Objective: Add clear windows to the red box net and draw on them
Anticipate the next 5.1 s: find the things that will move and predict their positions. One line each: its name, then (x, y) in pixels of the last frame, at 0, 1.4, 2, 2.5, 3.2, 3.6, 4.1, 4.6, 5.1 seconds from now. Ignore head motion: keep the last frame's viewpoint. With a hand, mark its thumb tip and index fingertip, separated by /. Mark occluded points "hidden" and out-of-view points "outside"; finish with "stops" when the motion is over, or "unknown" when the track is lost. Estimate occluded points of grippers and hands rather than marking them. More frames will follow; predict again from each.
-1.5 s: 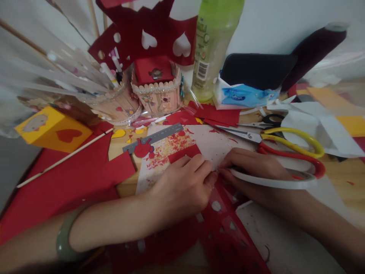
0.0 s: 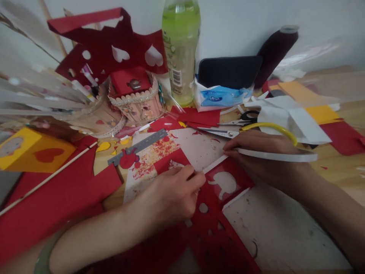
red box net with cut-out windows: (197, 213) (195, 213) (196, 212) (198, 213) (193, 212) (196, 211) (198, 211) (189, 206) (220, 221)
white double-sided tape roll: (276, 153) (277, 153) (278, 159) (286, 165) outside outside outside outside outside
left hand: (198, 184)/(195, 187) (209, 171)/(214, 166) (213, 169)/(216, 165) (214, 169)/(211, 169) (209, 170)/(210, 169) (216, 166)/(217, 162) (220, 169)/(224, 168) (207, 156)/(211, 155) (197, 154)/(201, 154)
right hand: (230, 148)/(227, 153) (234, 150)/(228, 154) (236, 154)/(226, 155) (240, 158)/(231, 160) (328, 153)/(322, 154) (320, 172)/(302, 168) (279, 173)/(266, 165) (270, 154)/(259, 152) (268, 152)/(258, 147)

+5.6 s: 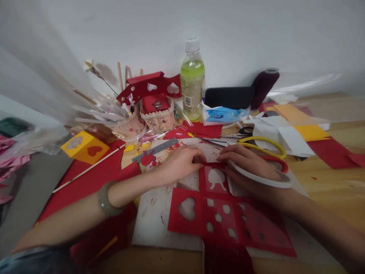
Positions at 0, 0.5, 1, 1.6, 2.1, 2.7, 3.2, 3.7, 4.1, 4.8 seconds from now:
red box net with cut-out windows: (220, 218) (220, 217) (218, 216) (216, 212) (216, 210) (213, 204) (216, 206) (217, 209) (217, 209) (216, 206)
white double-sided tape roll: (260, 172) (266, 176) (250, 159) (251, 159) (249, 158) (253, 160) (262, 153) (248, 156) (248, 157) (249, 162)
left hand: (199, 162)/(205, 163) (206, 175)/(200, 174) (202, 167)/(202, 166) (202, 160)/(205, 162) (203, 159)/(205, 161) (191, 150)/(188, 160) (198, 159)/(196, 162) (203, 169)/(202, 166) (201, 170)/(199, 171) (203, 170)/(202, 167)
right hand: (229, 166)/(217, 162) (231, 164)/(223, 154) (210, 158)/(212, 155) (211, 153)/(214, 153) (210, 154)/(214, 152) (213, 155)/(218, 153) (217, 149)/(222, 153) (211, 158)/(216, 160) (210, 159)/(214, 163) (212, 161)/(214, 165)

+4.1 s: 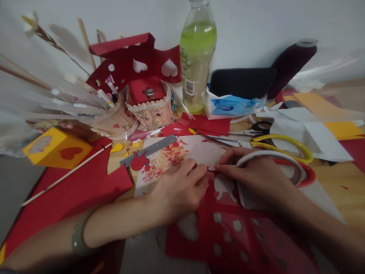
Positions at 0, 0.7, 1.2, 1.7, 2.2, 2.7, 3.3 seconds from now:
white double-sided tape roll: (271, 167) (270, 172) (271, 174) (293, 183) (301, 181) (297, 185) (287, 195)
left hand: (205, 179)/(203, 178) (209, 180)/(207, 174) (214, 185)/(208, 174) (213, 182)/(207, 174) (213, 182)/(209, 169) (212, 181)/(209, 169) (215, 178)/(209, 173)
right hand: (217, 165)/(222, 169) (219, 166)/(222, 172) (220, 167)/(223, 171) (234, 165)/(236, 169) (241, 165)/(242, 169) (241, 167)/(242, 171) (244, 171)/(240, 175)

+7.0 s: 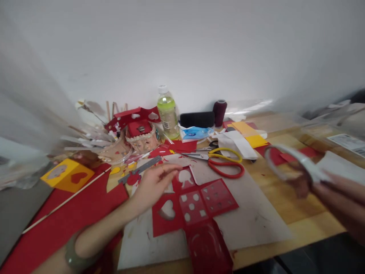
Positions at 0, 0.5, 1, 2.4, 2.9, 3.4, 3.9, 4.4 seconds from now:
red box net with cut-out windows: (193, 206) (197, 205) (192, 188) (192, 124) (195, 163) (190, 183) (192, 195) (192, 195)
white double-sided tape roll: hidden (273, 133) (265, 143) (265, 143) (265, 143) (265, 143) (265, 143) hidden
left hand: (176, 172)/(182, 169) (177, 168)/(179, 166) (171, 153)/(173, 153) (149, 130)/(149, 131) (159, 181)/(153, 184) (150, 199)/(152, 205) (134, 160)/(140, 154) (149, 153)/(152, 146)

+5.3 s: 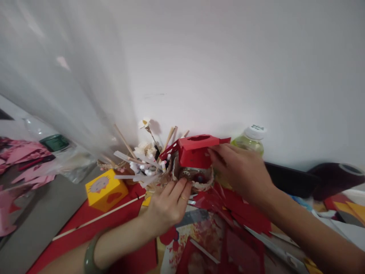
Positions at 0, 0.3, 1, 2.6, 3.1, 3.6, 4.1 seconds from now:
red paper cutout with hearts and folded flap: (196, 148) (195, 144) (191, 144) (194, 156) (197, 166) stops
left hand: (184, 194)/(192, 184) (183, 206)/(192, 194) (190, 215)/(195, 206) (150, 157)/(149, 169) (149, 216)/(127, 231) outside outside
right hand: (211, 151)/(210, 155) (216, 150)/(213, 150) (218, 175)/(213, 171) (216, 187)/(204, 172) unknown

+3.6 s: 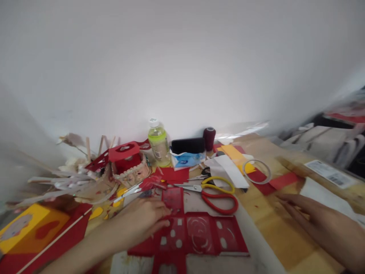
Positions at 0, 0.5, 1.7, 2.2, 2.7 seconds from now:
clear plastic sheet: (245, 132) (245, 132) (214, 133) (209, 139) (225, 135)
left hand: (166, 221)/(170, 224) (209, 210)/(208, 213) (207, 180)/(179, 133) (189, 190)/(185, 150) (194, 199)/(190, 148)
right hand: (285, 203)/(279, 198) (268, 156)/(268, 149) (285, 179)/(276, 152) unknown

